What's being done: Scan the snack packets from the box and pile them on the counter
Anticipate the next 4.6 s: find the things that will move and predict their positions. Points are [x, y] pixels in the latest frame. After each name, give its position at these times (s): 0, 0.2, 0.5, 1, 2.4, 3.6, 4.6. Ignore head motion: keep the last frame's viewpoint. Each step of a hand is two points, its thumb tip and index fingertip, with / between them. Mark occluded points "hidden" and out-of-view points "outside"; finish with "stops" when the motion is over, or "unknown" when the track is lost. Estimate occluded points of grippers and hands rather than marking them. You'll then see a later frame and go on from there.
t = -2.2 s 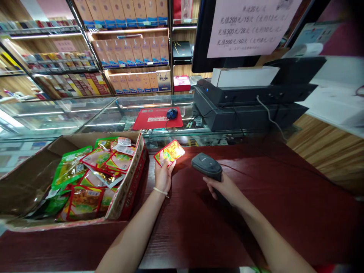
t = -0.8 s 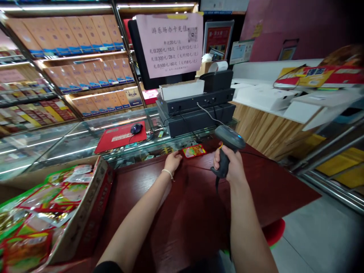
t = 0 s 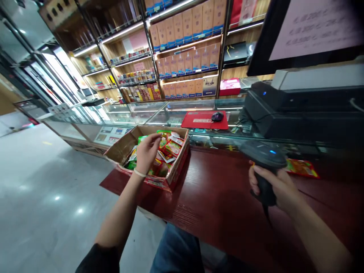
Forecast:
black handheld barcode scanner: [264, 167] [237, 152] [214, 142] [230, 139] [260, 170] outside [348, 163]
red-edged snack packet: [159, 142] [159, 142] [158, 143] [155, 135] [217, 149] [277, 166] [298, 168]
left hand: [161, 140]/[162, 135] [152, 132]/[154, 130] [159, 141]/[154, 142] [147, 129]/[146, 128] [213, 154]/[210, 148] [271, 164]/[264, 163] [257, 162]/[261, 156]
right hand: [252, 167]/[252, 171] [225, 154]/[230, 164] [205, 144]/[208, 149] [220, 142]/[222, 148] [250, 171]/[254, 167] outside [331, 158]/[328, 176]

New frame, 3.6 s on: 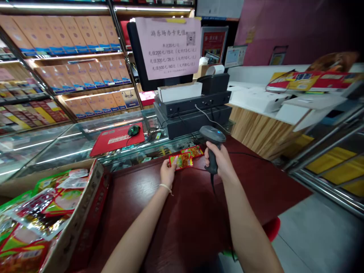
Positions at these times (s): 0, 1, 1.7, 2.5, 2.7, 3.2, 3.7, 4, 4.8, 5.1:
black handheld barcode scanner: [213, 144] [196, 150] [122, 183] [126, 182] [138, 178] [174, 164] [166, 173] [164, 179] [217, 147] [220, 145]
red-edged snack packet: [181, 161] [192, 155] stops
red-edged snack packet: hidden hidden [41, 213] [2, 215] outside [128, 178] [133, 176] [133, 175] [179, 158] [199, 157]
left hand: [177, 161]/[175, 162] [162, 170]/[164, 162] [49, 200]/[44, 213] unknown
right hand: [206, 142]/[210, 151] [190, 150]/[194, 162] [109, 191]/[125, 198] [117, 189]/[126, 192] [128, 184]/[135, 188] [168, 164]/[174, 174] [159, 178]/[166, 176] [156, 185]/[162, 183] [211, 144]/[212, 154] [216, 143]/[215, 150]

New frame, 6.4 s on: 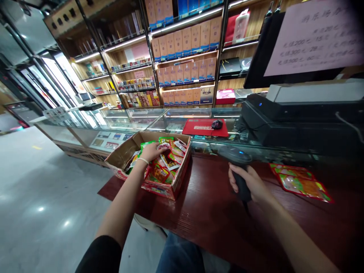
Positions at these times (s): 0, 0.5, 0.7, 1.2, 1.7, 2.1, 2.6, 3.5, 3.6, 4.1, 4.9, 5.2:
black handheld barcode scanner: [238, 165] [243, 168] [246, 167] [284, 170] [270, 176] [268, 176] [361, 177] outside [358, 179] [275, 165] [229, 164] [249, 163]
white-edged dark snack packet: [168, 154] [159, 143] [158, 135] [234, 152] [224, 163] [223, 162] [250, 166] [310, 194] stops
red-edged snack packet: hidden hidden hidden [166, 155] [166, 155] [166, 155] [166, 155] [166, 155] [166, 155] [163, 152] [158, 147] [196, 147]
left hand: [167, 147]/[161, 145] [154, 138]/[152, 138] [152, 133]/[149, 132] [222, 152]/[219, 148] [219, 163]/[217, 160] [218, 162]/[216, 160] [246, 168]/[245, 161] [295, 179]/[297, 174] [279, 173]/[283, 168] [183, 140]/[183, 136] [155, 143]/[152, 145] [192, 142]/[190, 142]
right hand: [230, 165]/[233, 174] [235, 168]/[235, 172] [238, 167]/[240, 174] [273, 166]/[274, 175] [262, 175]/[265, 178] [259, 176]/[261, 178] [350, 171]/[343, 183] outside/[358, 190] [345, 173]/[342, 185] [265, 164]/[265, 168] [221, 163]/[221, 169] [241, 163]/[243, 171]

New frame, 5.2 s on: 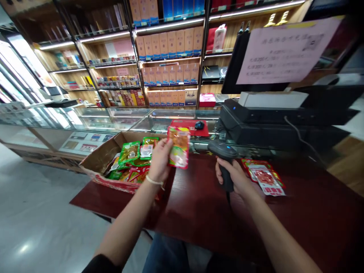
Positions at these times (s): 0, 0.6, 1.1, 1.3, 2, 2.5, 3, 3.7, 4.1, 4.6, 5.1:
black handheld barcode scanner: [224, 159] [233, 171] [238, 172] [253, 167] outside [329, 191] [235, 162] [180, 153] [185, 153] [231, 158] [245, 164]
red-edged snack packet: [179, 146] [199, 162] [200, 161] [202, 163] [265, 172] [265, 175] stops
green snack packet: [130, 153] [130, 153] [130, 153] [130, 153] [130, 153] [130, 153] [130, 153] [129, 151] [127, 139] [193, 142] [197, 159]
left hand: [174, 141]/[173, 141] [201, 165]/[196, 158] [202, 164]/[198, 158] [204, 166]/[200, 158] [272, 176]/[276, 171] [260, 168]/[264, 165] [180, 144]/[183, 140] [129, 150]/[125, 155] [120, 144]/[121, 144] [194, 144]/[193, 138] [200, 157]/[196, 155]
right hand: [217, 160]/[219, 167] [227, 173]/[230, 174] [231, 173]/[234, 179] [247, 166]/[249, 174] [357, 196]/[352, 208] [315, 186]/[316, 200] [227, 161]/[230, 174] [173, 155]/[179, 164] [178, 154]/[184, 165] [224, 158]/[227, 168] [240, 163]/[242, 171]

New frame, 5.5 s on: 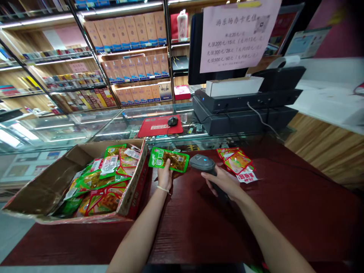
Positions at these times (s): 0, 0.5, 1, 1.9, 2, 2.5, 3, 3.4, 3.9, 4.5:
black handheld barcode scanner: [207, 169] [218, 162] [304, 158] [308, 159] [292, 155] [210, 156] [152, 163] [160, 163] [198, 159] [204, 169]
green snack packet: [169, 160] [170, 160] [209, 149] [248, 161] stops
small pale snack packet: [109, 165] [109, 165] [109, 165] [109, 165] [109, 165] [109, 165] [110, 165] [98, 159] [135, 161] [174, 163]
left hand: [170, 159]/[168, 156] [172, 159]/[169, 157] [211, 151]/[209, 148] [237, 161]/[239, 156] [228, 159]/[230, 154] [151, 154]/[154, 147] [107, 162]/[104, 156] [99, 163]/[98, 155] unknown
right hand: [201, 173]/[204, 172] [213, 164]/[215, 165] [297, 152]/[292, 162] [301, 151]/[294, 157] [287, 150]/[281, 155] [203, 156]/[206, 167] [141, 166]/[152, 169] [151, 168]/[161, 174] [191, 161]/[197, 168] [199, 173]/[201, 169]

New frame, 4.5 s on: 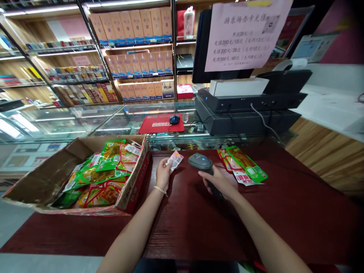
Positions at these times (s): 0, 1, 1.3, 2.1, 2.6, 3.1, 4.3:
black handheld barcode scanner: [205, 168] [267, 153] [310, 158] [275, 154] [192, 156] [159, 161] [197, 160]
small pale snack packet: [174, 161] [195, 160] [227, 151] [239, 160] stops
red-edged snack packet: [129, 155] [129, 155] [129, 155] [129, 155] [128, 157] [128, 159] [121, 137]
left hand: [173, 162]/[171, 160] [192, 162]/[190, 160] [224, 153]/[224, 151] [218, 150]/[216, 147] [131, 139]/[133, 135] [129, 155]/[120, 158] [112, 135]/[114, 136]
right hand: [200, 171]/[201, 168] [260, 150]/[259, 161] [305, 153]/[298, 160] [269, 150]/[265, 156] [184, 157]/[189, 168] [152, 162]/[158, 173] [190, 160]/[194, 172]

